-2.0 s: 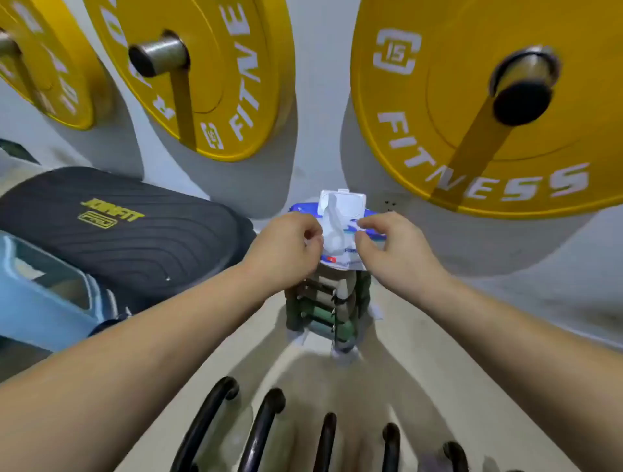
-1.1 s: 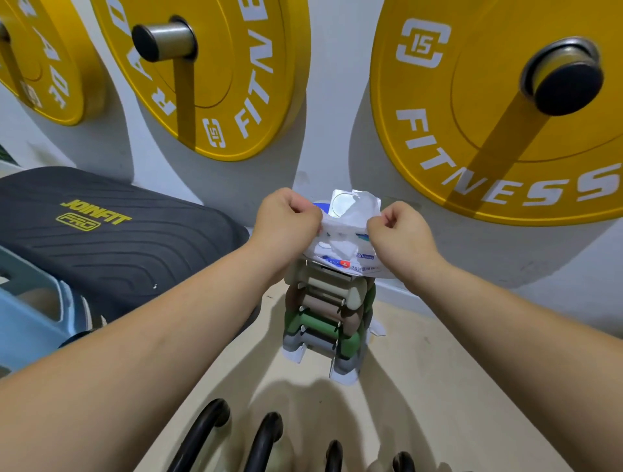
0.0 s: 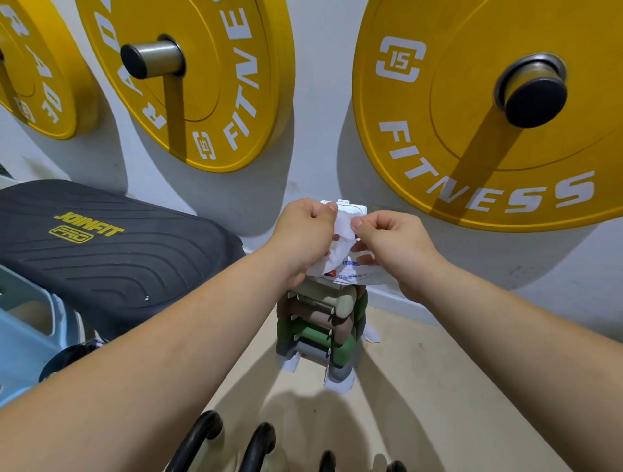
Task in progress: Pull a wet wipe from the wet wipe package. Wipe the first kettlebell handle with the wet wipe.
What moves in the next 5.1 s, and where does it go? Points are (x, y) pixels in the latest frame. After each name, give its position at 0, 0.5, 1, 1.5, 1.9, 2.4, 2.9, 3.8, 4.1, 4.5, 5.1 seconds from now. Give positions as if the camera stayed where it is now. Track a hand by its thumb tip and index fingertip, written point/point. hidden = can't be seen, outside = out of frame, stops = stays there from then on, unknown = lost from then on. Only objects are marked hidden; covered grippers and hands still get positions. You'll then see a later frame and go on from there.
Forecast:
white wet wipe: (338, 241) (348, 249) (357, 231) (342, 219) (336, 247) (297, 195) (237, 235) (388, 413) outside outside (177, 471)
left hand: (329, 202)/(338, 221) (352, 213)/(355, 229) (342, 222)/(349, 227) (346, 218)/(356, 227) (332, 232)/(343, 229) (245, 183)/(257, 173) (201, 195)/(215, 188) (372, 414)/(411, 368) outside outside (162, 430)/(170, 441)
right hand: (357, 221)/(350, 235) (355, 218)/(351, 223) (373, 216)/(365, 222) (359, 217)/(351, 219) (344, 235)/(349, 235) (398, 227)/(393, 222) (399, 228)/(391, 218) (411, 360)/(418, 387) (397, 414)/(391, 423) (306, 451)/(308, 431) (227, 435)/(229, 445)

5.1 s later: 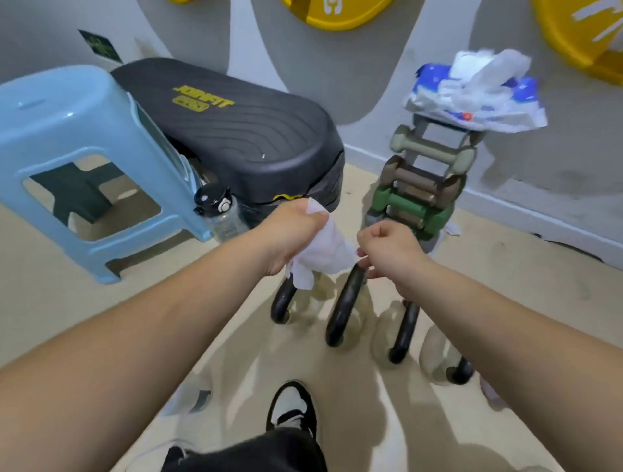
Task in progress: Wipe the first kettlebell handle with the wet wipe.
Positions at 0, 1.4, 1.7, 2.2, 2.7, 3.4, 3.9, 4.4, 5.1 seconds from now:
white wet wipe: (321, 248) (296, 286) (318, 265) (289, 286) (313, 250) (297, 288) (292, 292) (293, 274) (291, 278)
left hand: (313, 217)/(321, 224) (291, 286)/(286, 268) (307, 248)/(306, 261) (295, 298)/(285, 273) (315, 252)/(311, 255) (294, 251)/(307, 270) (278, 269)/(287, 282) (294, 283)/(288, 261) (285, 311)/(295, 287)
right hand: (358, 234)/(357, 243) (326, 262)/(308, 245) (322, 259)/(309, 246) (325, 266)/(306, 240) (325, 257)/(311, 245) (318, 262)/(301, 240) (314, 261)/(300, 240) (317, 260)/(299, 240) (324, 259)/(307, 237)

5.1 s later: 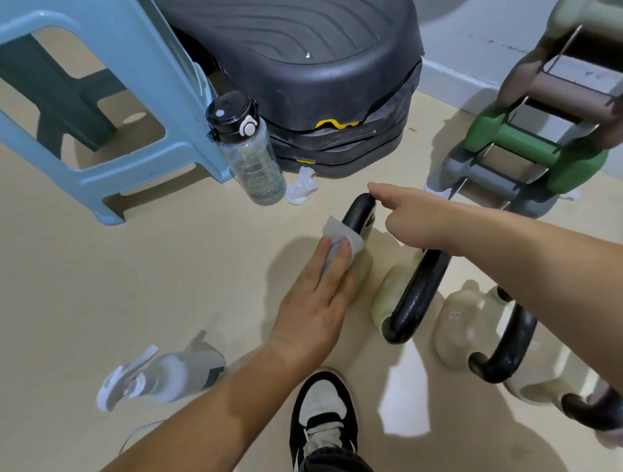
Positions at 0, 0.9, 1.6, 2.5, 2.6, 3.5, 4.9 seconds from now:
white wet wipe: (341, 240) (354, 216) (361, 216) (334, 259) (332, 249) (366, 210) (371, 212)
pale green kettlebell with black handle: (357, 241) (357, 241) (357, 241) (351, 255) (351, 255) (375, 261) (383, 254)
left hand: (328, 286)/(347, 254) (345, 252)/(354, 227) (359, 237)/(349, 207) (324, 249)/(345, 274) (322, 254)/(339, 277) (355, 245)/(366, 210) (361, 243)/(378, 197)
right hand: (397, 216)/(370, 181) (410, 213)/(387, 194) (398, 197)/(381, 186) (378, 224)/(352, 191) (366, 224)/(352, 200) (411, 212)/(376, 203) (420, 208)/(400, 187)

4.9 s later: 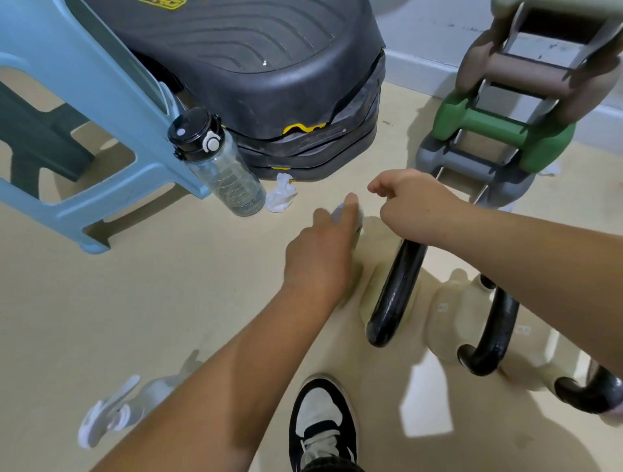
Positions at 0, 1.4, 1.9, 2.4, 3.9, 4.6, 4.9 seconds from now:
white wet wipe: (343, 214) (324, 281) (329, 214) (268, 289) (287, 254) (320, 255) (344, 206)
pale green kettlebell with black handle: (350, 258) (317, 268) (322, 262) (307, 274) (306, 274) (314, 261) (328, 287)
left hand: (337, 246)/(347, 198) (312, 229)/(334, 252) (336, 247)/(332, 208) (256, 278)/(281, 280) (291, 269)/(310, 259) (311, 287)/(331, 253) (339, 235)/(354, 200)
right hand: (389, 205)/(369, 185) (324, 211)/(340, 212) (338, 199)/(337, 225) (315, 217)/(338, 205) (312, 220)/(315, 190) (322, 217)/(328, 201) (361, 197)/(359, 221)

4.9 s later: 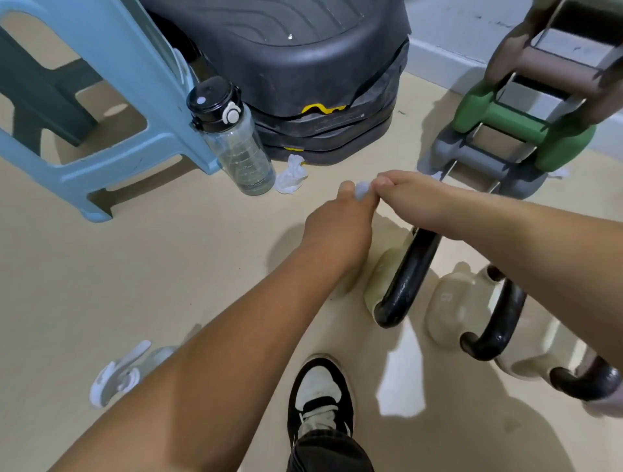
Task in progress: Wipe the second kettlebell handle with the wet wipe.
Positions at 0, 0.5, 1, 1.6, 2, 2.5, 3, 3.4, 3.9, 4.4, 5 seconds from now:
white wet wipe: (362, 190) (333, 254) (377, 226) (430, 260) (441, 260) (420, 295) (437, 245) (438, 265) (428, 251) (429, 263) (429, 238)
pale green kettlebell with black handle: (352, 263) (409, 252) stops
left hand: (355, 218)/(372, 184) (326, 266)/(333, 225) (362, 219)/(373, 224) (433, 278)/(425, 231) (452, 211)/(439, 226) (421, 296)/(408, 246) (438, 262)/(424, 227) (429, 236)/(424, 239) (431, 237)/(421, 229) (438, 222)/(436, 224) (442, 248)/(434, 233)
right hand: (381, 181)/(377, 205) (424, 191)/(438, 220) (435, 191)/(448, 225) (432, 200)/(426, 222) (439, 191)/(429, 211) (429, 195)/(423, 220) (435, 200)/(427, 212) (433, 196)/(422, 216) (436, 197)/(425, 210) (454, 186)/(443, 201) (429, 193)/(421, 215)

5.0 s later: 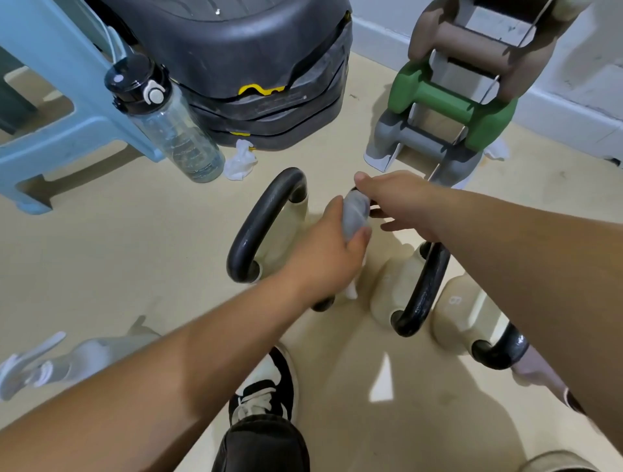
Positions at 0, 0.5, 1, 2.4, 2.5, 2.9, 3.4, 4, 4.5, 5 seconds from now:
white wet wipe: (355, 219) (333, 273) (337, 248) (387, 150) (380, 161) (418, 163) (393, 175) (370, 186) (308, 254) (371, 179)
left hand: (365, 228)/(361, 213) (345, 295)/(327, 250) (340, 251)/(343, 251) (407, 175)/(406, 162) (423, 192)/(426, 166) (340, 217)/(341, 173) (309, 258)/(310, 234) (306, 272)/(316, 254) (313, 273)/(316, 260) (300, 273)/(307, 254)
right hand: (357, 174)/(354, 197) (356, 173)/(356, 198) (352, 173)/(353, 203) (383, 115)/(345, 159) (388, 134)/(360, 158) (437, 125)/(414, 139) (345, 184)/(341, 202) (335, 208)/(335, 196) (323, 256)/(341, 237) (339, 198)/(344, 179)

